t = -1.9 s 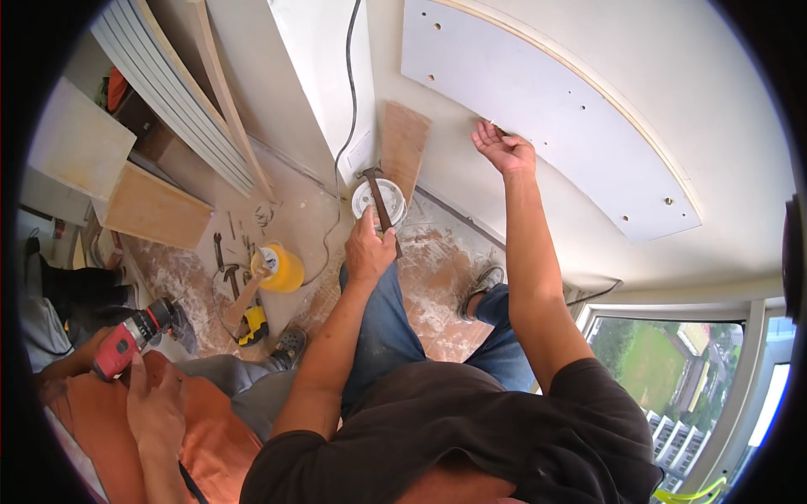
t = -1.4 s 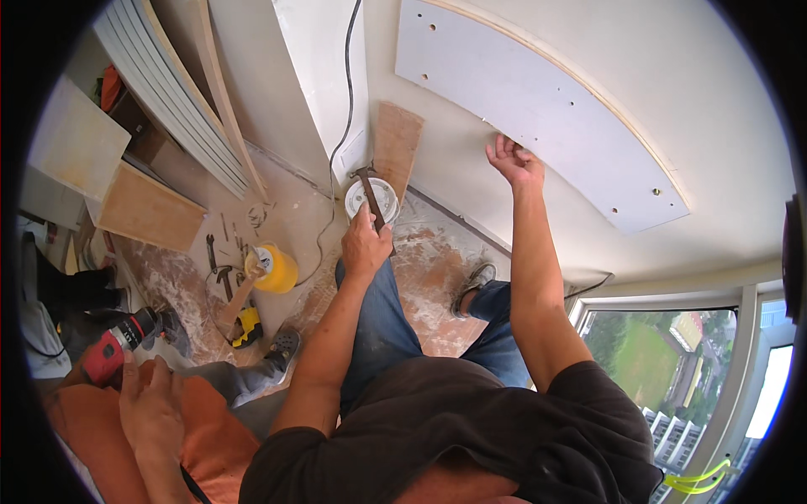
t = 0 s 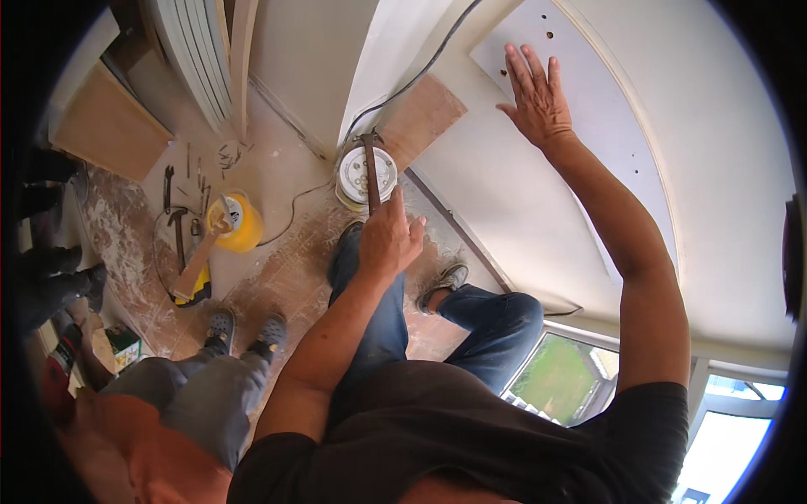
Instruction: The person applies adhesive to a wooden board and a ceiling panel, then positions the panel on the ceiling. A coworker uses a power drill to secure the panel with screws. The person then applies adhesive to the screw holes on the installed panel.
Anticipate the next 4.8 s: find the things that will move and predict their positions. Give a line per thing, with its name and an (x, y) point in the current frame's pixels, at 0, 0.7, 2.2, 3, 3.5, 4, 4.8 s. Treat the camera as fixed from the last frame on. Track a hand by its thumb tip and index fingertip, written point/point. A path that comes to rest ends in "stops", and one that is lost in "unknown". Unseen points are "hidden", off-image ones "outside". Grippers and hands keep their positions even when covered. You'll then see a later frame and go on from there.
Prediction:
right hand: (501, 107)/(510, 56) (500, 108)/(507, 65) (502, 109)/(499, 65) (495, 98)/(492, 61) (506, 107)/(505, 69) (494, 113)/(510, 68) (452, 188)/(465, 143)

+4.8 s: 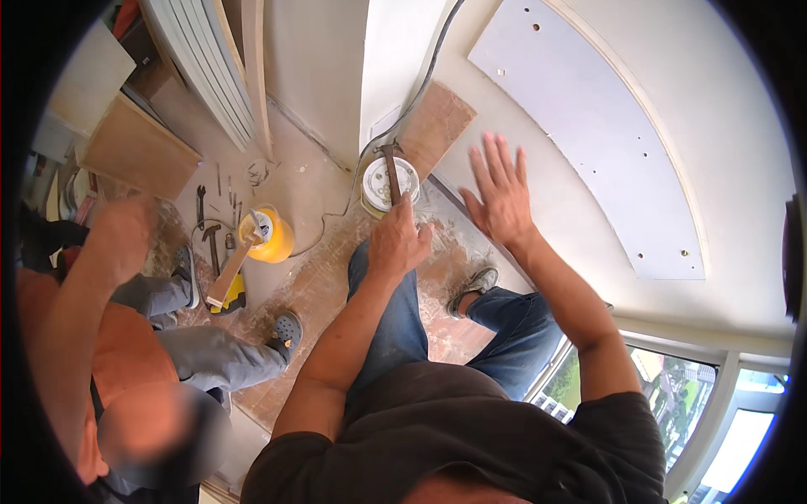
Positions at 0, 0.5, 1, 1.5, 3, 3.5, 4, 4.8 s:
flat wooden stick tipped with white adhesive: (231, 271) (231, 271) (231, 271) (248, 251) (254, 293) (301, 281) (487, 242) (538, 276)
left hand: (428, 226)/(404, 194) (433, 227)/(413, 196) (302, 208)/(286, 201) (252, 244)/(242, 260) (254, 299)/(257, 299) (298, 305)/(300, 293) (406, 276)/(406, 259) (457, 297)/(459, 280)
right hand: (466, 190)/(473, 146) (539, 238)/(560, 211) (566, 268)/(590, 257) (567, 265)/(590, 256) (560, 267)/(585, 258) (558, 259)/(581, 248) (545, 261)/(539, 217) (584, 288)/(582, 238)

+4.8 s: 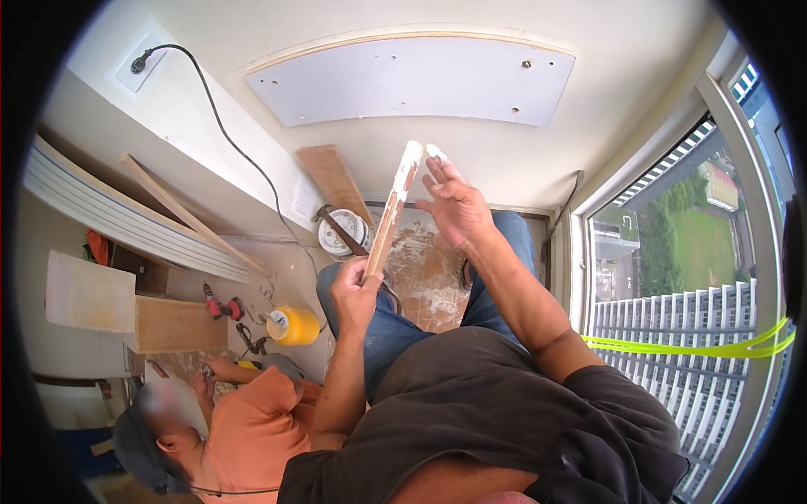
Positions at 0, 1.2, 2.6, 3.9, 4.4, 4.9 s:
flat wooden stick tipped with white adhesive: (392, 214) (407, 227) (401, 238) (399, 242) (398, 229) (383, 256)
left hand: (378, 273)/(370, 261) (395, 275)/(393, 266) (393, 287)/(392, 274) (391, 290)/(388, 279) (395, 280)/(390, 269) (377, 299)/(380, 292)
right hand: (440, 189)/(432, 154) (491, 141)/(520, 117) (503, 151)/(515, 117) (474, 141)/(513, 118) (449, 190)/(447, 146) (437, 199)/(408, 177)

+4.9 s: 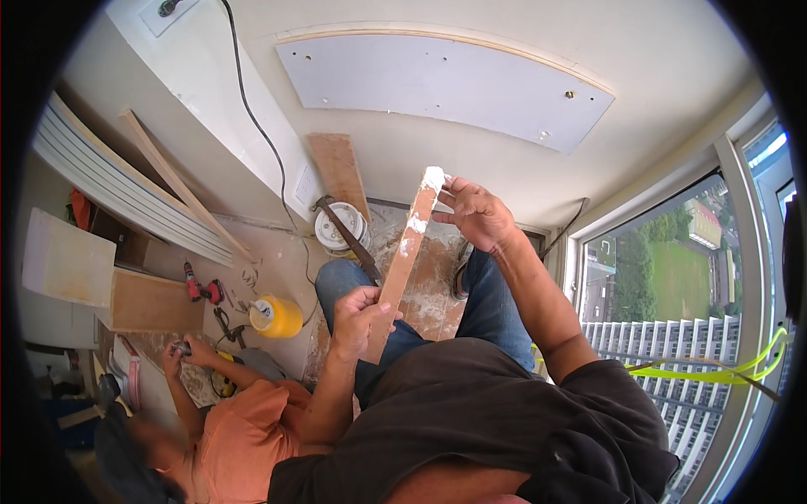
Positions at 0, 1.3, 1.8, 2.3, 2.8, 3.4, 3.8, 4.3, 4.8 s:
flat wooden stick tipped with white adhesive: (405, 261) (397, 269) (399, 269) (407, 267) (407, 268) (410, 270) (417, 274) (404, 273) (416, 265)
right hand: (464, 210)/(436, 182) (535, 153)/(566, 119) (537, 126)/(576, 102) (535, 126)/(566, 101) (540, 123)/(579, 101) (542, 110)/(566, 98) (532, 134)/(540, 131) (547, 131)/(566, 95) (529, 113)/(567, 99)

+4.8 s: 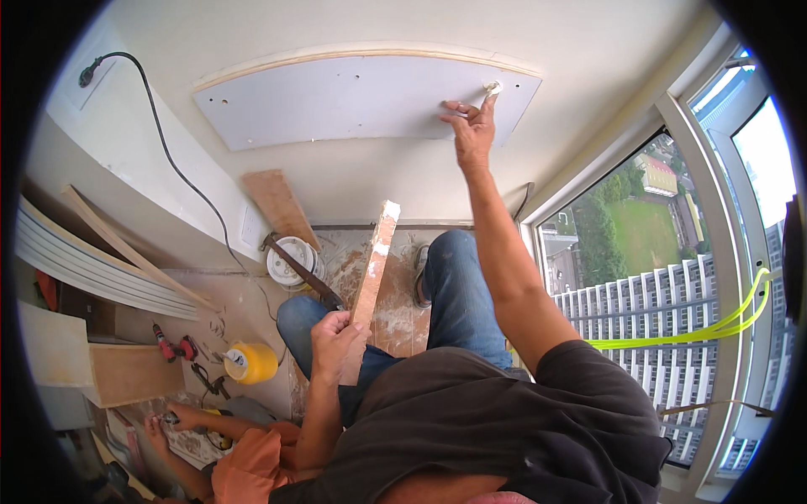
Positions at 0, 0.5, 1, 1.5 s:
right hand: (455, 112)/(493, 89) (415, 69)/(464, 56) (480, 133)/(481, 92) (479, 130)/(504, 96)

